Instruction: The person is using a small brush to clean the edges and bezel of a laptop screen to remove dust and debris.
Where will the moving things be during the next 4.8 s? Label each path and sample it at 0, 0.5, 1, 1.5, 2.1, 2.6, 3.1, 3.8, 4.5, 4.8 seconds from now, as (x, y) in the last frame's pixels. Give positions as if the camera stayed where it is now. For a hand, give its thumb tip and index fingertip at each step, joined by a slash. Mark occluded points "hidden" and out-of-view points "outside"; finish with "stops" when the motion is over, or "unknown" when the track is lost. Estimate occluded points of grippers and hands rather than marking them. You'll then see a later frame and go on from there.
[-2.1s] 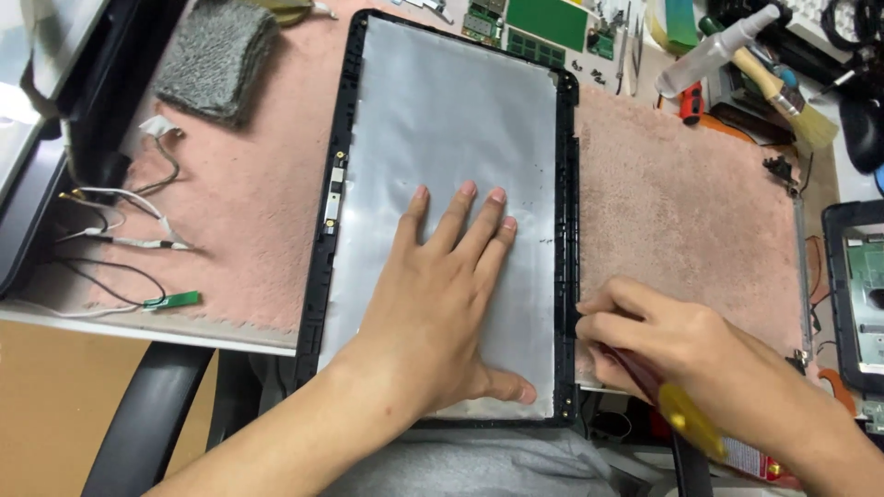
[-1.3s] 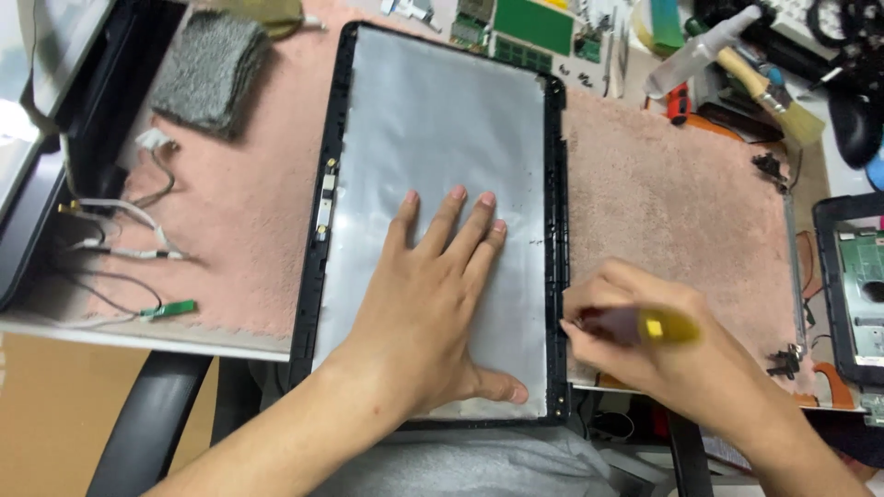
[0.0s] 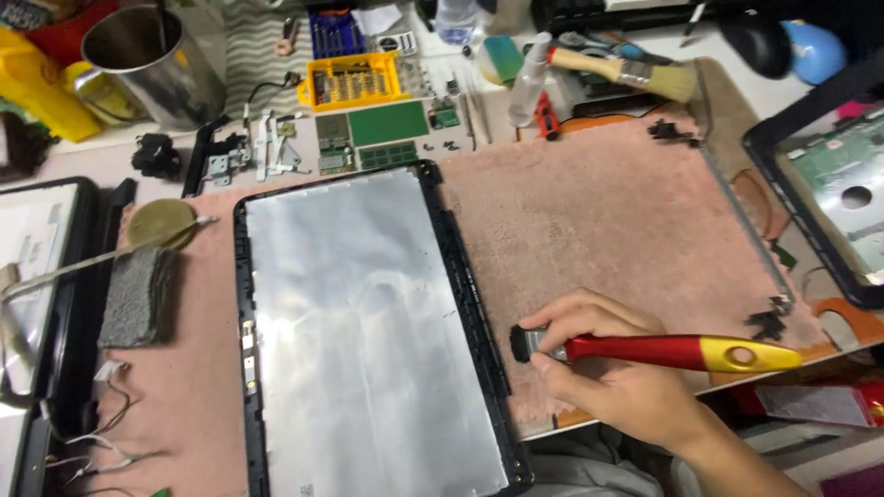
red and yellow handled brush: (655, 351) (663, 346) (627, 326) (584, 317) (522, 273) (480, 281) (618, 280) (627, 369) (610, 443) (612, 444)
right hand: (535, 356)/(544, 356) (543, 361)/(550, 351) (534, 372)/(544, 359) (503, 365)/(519, 353) (495, 351)/(535, 360) (476, 355)/(501, 347) (532, 345)/(535, 338) (523, 364)/(515, 365) (535, 402)/(553, 408) (540, 401)/(566, 406)

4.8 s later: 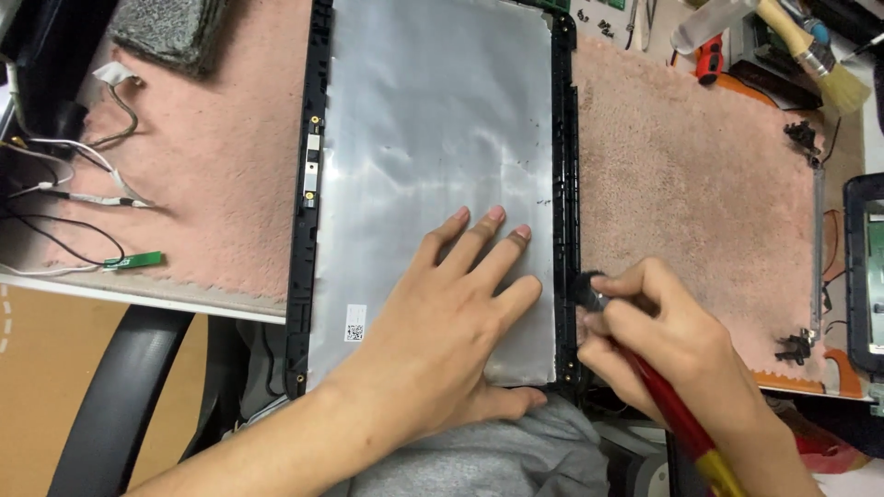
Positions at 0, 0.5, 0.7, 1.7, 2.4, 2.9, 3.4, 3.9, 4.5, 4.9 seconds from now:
red and yellow handled brush: (659, 391) (676, 404) (682, 388) (687, 339) (637, 319) (619, 384) (626, 382) (628, 391) (631, 363) (698, 401)
foil-lined laptop screen cover: (435, 188) (440, 190) (440, 187) (442, 186) (439, 188) (441, 187) (453, 191) (450, 194) (457, 193) (450, 190)
right hand: (591, 328)/(622, 342) (596, 329)/(633, 348) (598, 320)/(620, 334) (605, 331)/(602, 335) (566, 319)/(582, 328) (581, 345)/(598, 360) (565, 336)/(609, 358) (565, 350)/(626, 366) (561, 365)/(622, 384) (604, 376)/(614, 385)

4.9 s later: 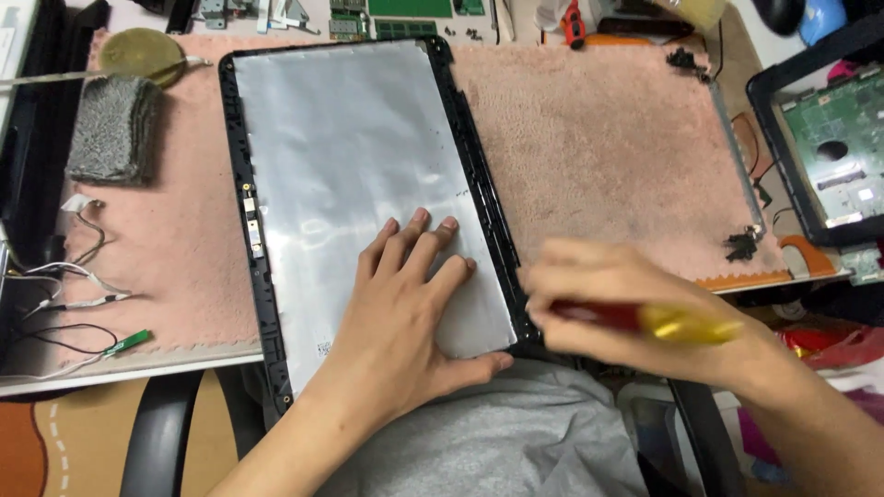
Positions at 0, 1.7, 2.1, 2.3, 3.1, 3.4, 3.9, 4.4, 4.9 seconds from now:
red and yellow handled brush: (619, 316) hidden (706, 171) (630, 92) (562, 51) (528, 34) (506, 46) (518, 66) (531, 50)
foil-lined laptop screen cover: (367, 210) (422, 259) (423, 255) (397, 236) (392, 220) stops
left hand: (510, 370)/(468, 275) (314, 119)/(272, 122) (293, 201)/(214, 244) (289, 192)/(208, 243) (496, 102)/(488, 96) (493, 98)/(488, 101) (492, 99)/(488, 101) (495, 100)/(496, 103) (493, 105)/(498, 100)

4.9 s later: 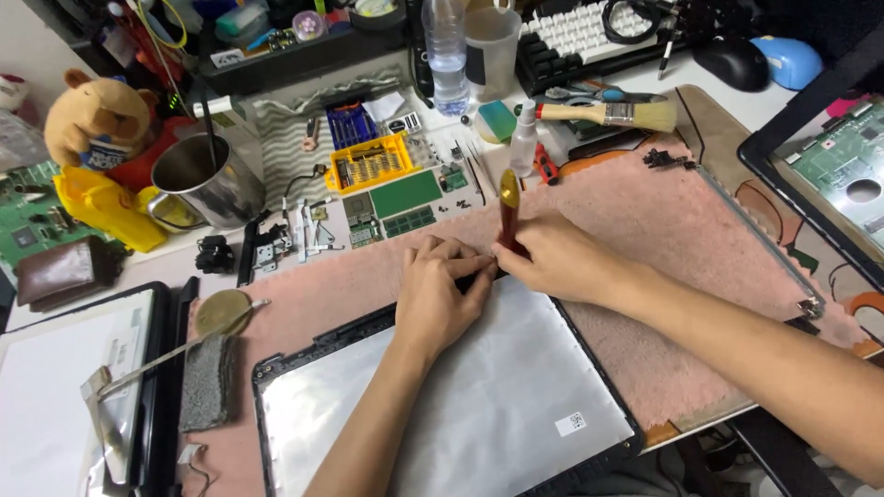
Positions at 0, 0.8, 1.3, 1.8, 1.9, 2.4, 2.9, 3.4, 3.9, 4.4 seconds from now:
red and yellow handled brush: (508, 225) (487, 209) (517, 231) (538, 235) (537, 231) (550, 240) (557, 223) (577, 215) (542, 191) (530, 192)
foil-lined laptop screen cover: (435, 402) (428, 401) (428, 402) (426, 399) (426, 400) (422, 400) stops
right hand: (483, 242)/(528, 272) (480, 244)/(524, 252) (496, 249)/(526, 264) (505, 254)/(511, 262) (510, 257)/(508, 265) (517, 259)/(506, 254) (518, 252)/(514, 250) (526, 252)/(521, 255) (513, 239)/(524, 255) (504, 244)/(537, 262)

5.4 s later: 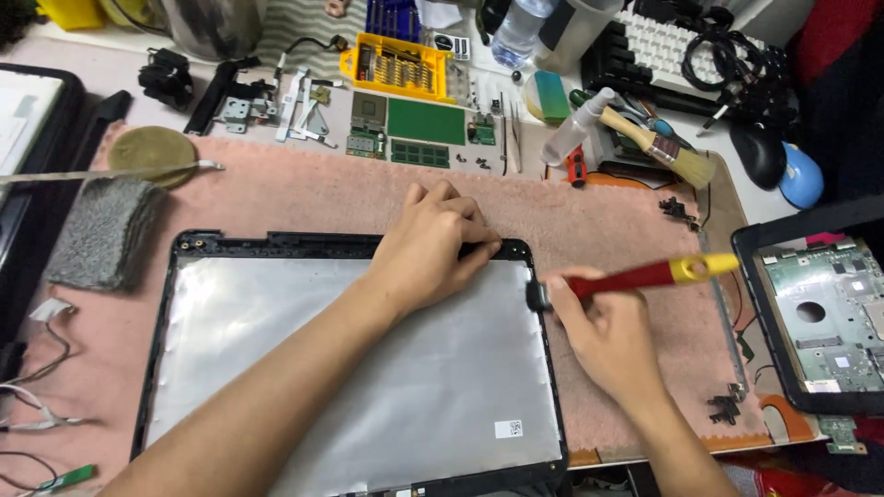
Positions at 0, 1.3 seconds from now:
red and yellow handled brush: (630, 279) (631, 316)
foil-lined laptop screen cover: (354, 362) (367, 349)
right hand: (546, 284)/(537, 281) (562, 312)/(553, 306)

